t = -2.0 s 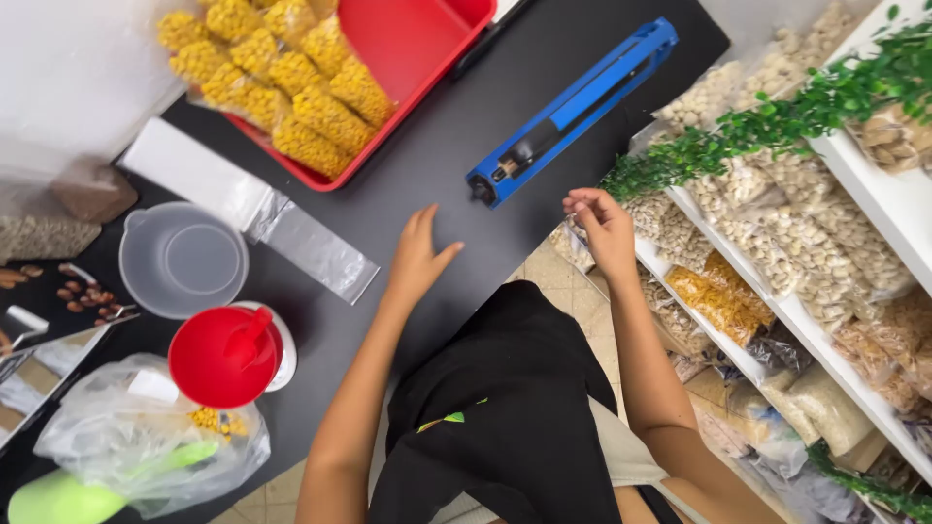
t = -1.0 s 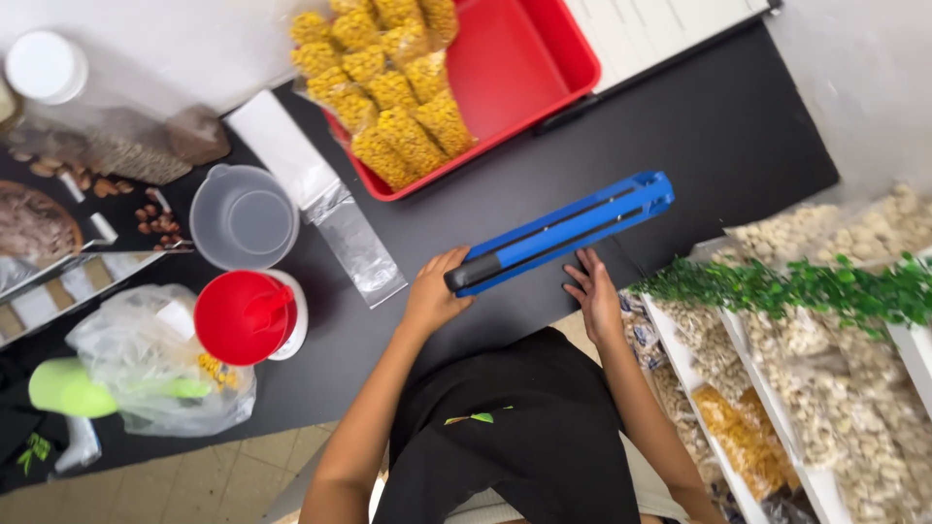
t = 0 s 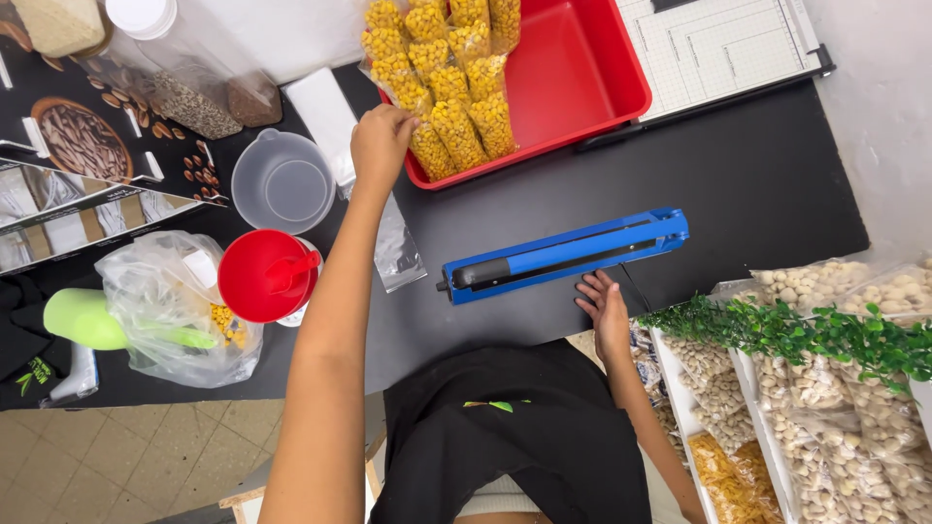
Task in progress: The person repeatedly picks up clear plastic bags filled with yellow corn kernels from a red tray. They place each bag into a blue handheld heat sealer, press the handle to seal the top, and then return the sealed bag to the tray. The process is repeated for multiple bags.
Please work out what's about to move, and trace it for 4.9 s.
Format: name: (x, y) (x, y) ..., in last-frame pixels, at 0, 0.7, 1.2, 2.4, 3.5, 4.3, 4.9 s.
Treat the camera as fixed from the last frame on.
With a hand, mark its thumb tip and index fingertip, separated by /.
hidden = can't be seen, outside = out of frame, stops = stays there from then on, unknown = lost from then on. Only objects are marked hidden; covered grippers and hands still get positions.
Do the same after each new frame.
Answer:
clear bag of yellow corn kernels: (492, 122) (495, 123) (504, 116) (531, 322) (575, 299) (569, 313) (565, 315)
left hand: (421, 120)/(414, 123) (479, 116)/(478, 112) (495, 88)/(497, 105) (527, 326)/(529, 326) (532, 316)/(529, 306) (538, 326)/(532, 312) (537, 335)/(537, 314)
right hand: (619, 282)/(599, 270) (619, 281)/(596, 272) (619, 277)/(594, 271) (507, 349)/(535, 295) (551, 315)/(574, 289) (542, 324)/(571, 299) (536, 330)/(566, 303)

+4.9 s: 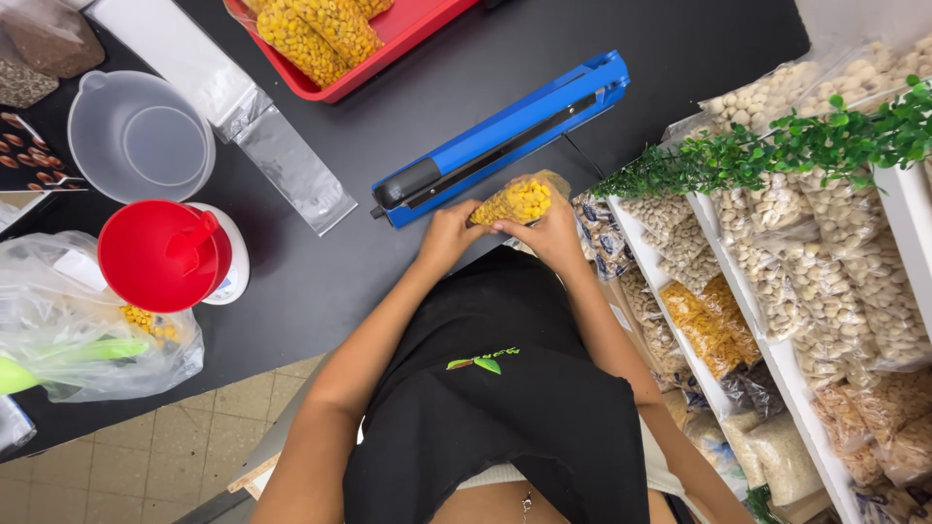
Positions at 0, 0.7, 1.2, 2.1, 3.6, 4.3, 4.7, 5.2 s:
clear bag of yellow corn kernels: (518, 202) (519, 200) (518, 200) (501, 202) (493, 200) (489, 216) stops
left hand: (495, 232)/(489, 210) (473, 223)/(472, 225) (471, 227)/(474, 220) (496, 221)/(489, 180) (495, 203)/(493, 184) (484, 189)/(483, 188) (465, 175)/(457, 177) (451, 166)/(448, 168)
right hand: (491, 226)/(515, 186) (493, 222)/(520, 184) (489, 223)/(519, 185) (485, 222)/(495, 181) (494, 197)/(494, 185) (491, 183)/(496, 182) (475, 164)/(478, 158) (474, 148)/(490, 157)

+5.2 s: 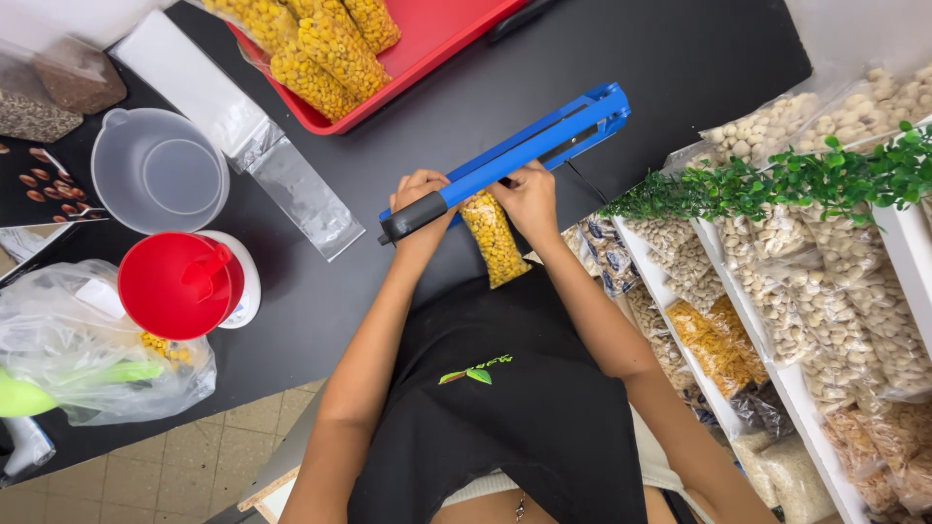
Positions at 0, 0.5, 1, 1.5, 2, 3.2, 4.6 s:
left hand: (458, 196)/(455, 199) (454, 192)/(447, 196) (459, 193)/(445, 190) (455, 194)/(459, 189) (463, 200)/(443, 195) (449, 188)/(482, 181) (471, 204)/(487, 178)
right hand: (480, 178)/(496, 186) (474, 168)/(497, 179) (474, 169)/(497, 165) (474, 172)/(495, 163) (479, 164)/(497, 163) (482, 261)/(473, 199) (485, 260)/(474, 198)

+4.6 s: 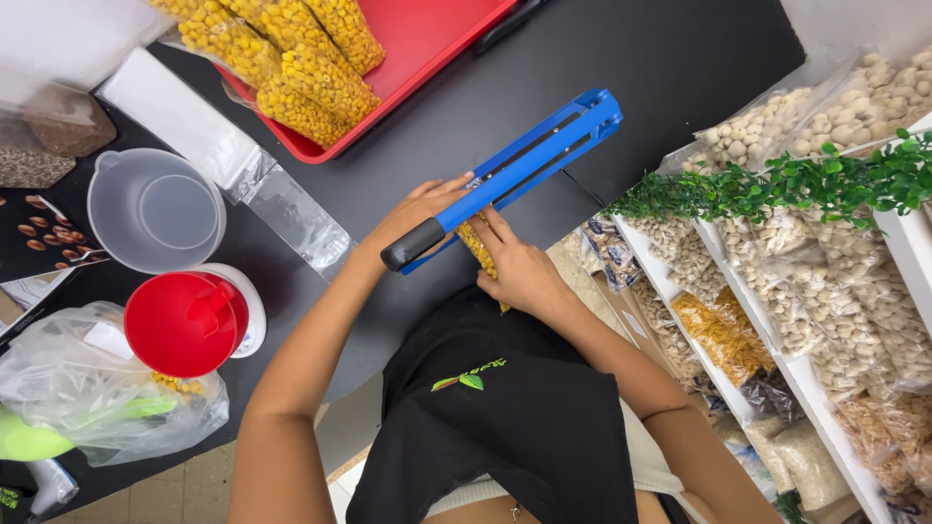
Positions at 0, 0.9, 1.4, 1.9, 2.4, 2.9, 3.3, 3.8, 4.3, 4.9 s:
left hand: (468, 224)/(482, 197) (447, 234)/(468, 176) (440, 249)/(471, 198) (434, 253)/(463, 200) (433, 252)/(461, 205) (465, 229)/(487, 193) (462, 227)/(470, 178) (449, 237)/(445, 186) (439, 229)/(421, 194) (442, 228)/(424, 207)
right hand: (485, 279)/(470, 218) (486, 281)/(473, 221) (488, 281)/(475, 220) (487, 282)/(481, 232) stops

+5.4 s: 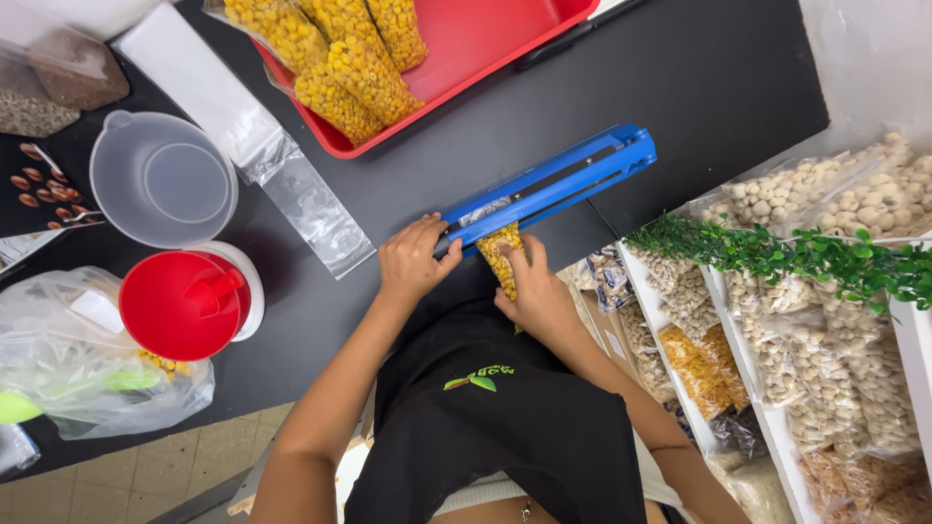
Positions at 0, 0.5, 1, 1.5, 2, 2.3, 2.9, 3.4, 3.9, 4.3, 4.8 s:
blue heat sealer: (532, 194) (531, 193) (532, 194) (531, 201) (532, 213) stops
clear bag of yellow corn kernels: (499, 258) (499, 258) (500, 259) (500, 261) (499, 262) (500, 260) (501, 254) (501, 252) (500, 256) (481, 286) (461, 324)
left hand: (462, 239)/(446, 224) (461, 239)/(446, 228) (461, 238)/(446, 229) (440, 235)/(448, 226) (432, 233)/(453, 220) (411, 241)/(427, 216) (458, 216)/(462, 197) (471, 205)/(468, 203) (473, 212)/(470, 214) (443, 283)/(443, 275) (427, 332)/(432, 319)
right hand: (501, 295)/(502, 251) (501, 294)/(504, 250) (500, 296)/(503, 251) (502, 299)/(503, 253) (503, 299)/(504, 252) (503, 300)/(505, 253) (505, 304)/(508, 258) (504, 306)/(508, 258) (504, 310)/(507, 262) (501, 328)/(485, 290) (474, 349)/(470, 336)

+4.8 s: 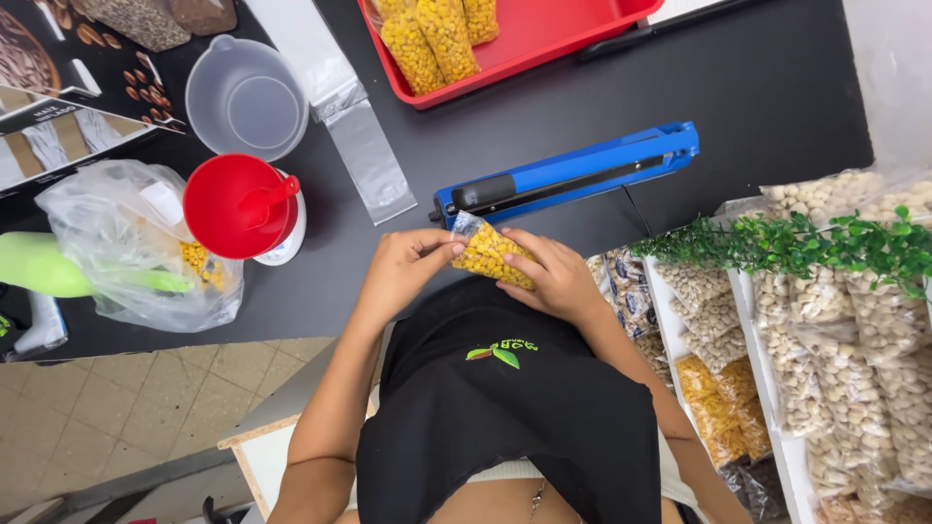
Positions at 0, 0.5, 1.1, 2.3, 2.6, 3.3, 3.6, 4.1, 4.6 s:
clear bag of yellow corn kernels: (491, 252) (541, 216) outside outside outside outside outside outside hidden
clear bag of yellow corn kernels: hidden hidden hidden outside outside (718, 10) (663, 124) (575, 137) (546, 149)
left hand: (459, 246)/(466, 238) (535, 191)/(542, 186) outside outside outside outside (725, 62)/(727, 48) (616, 203)/(604, 132) (597, 216)/(587, 134)
right hand: (499, 280)/(500, 255) (522, 253)/(584, 217) (595, 215)/(580, 223) (585, 212)/(582, 229) (585, 213)/(584, 234) (672, 202)/(669, 158) (604, 201)/(637, 163) (551, 225)/(588, 179) (590, 228)/(594, 229)

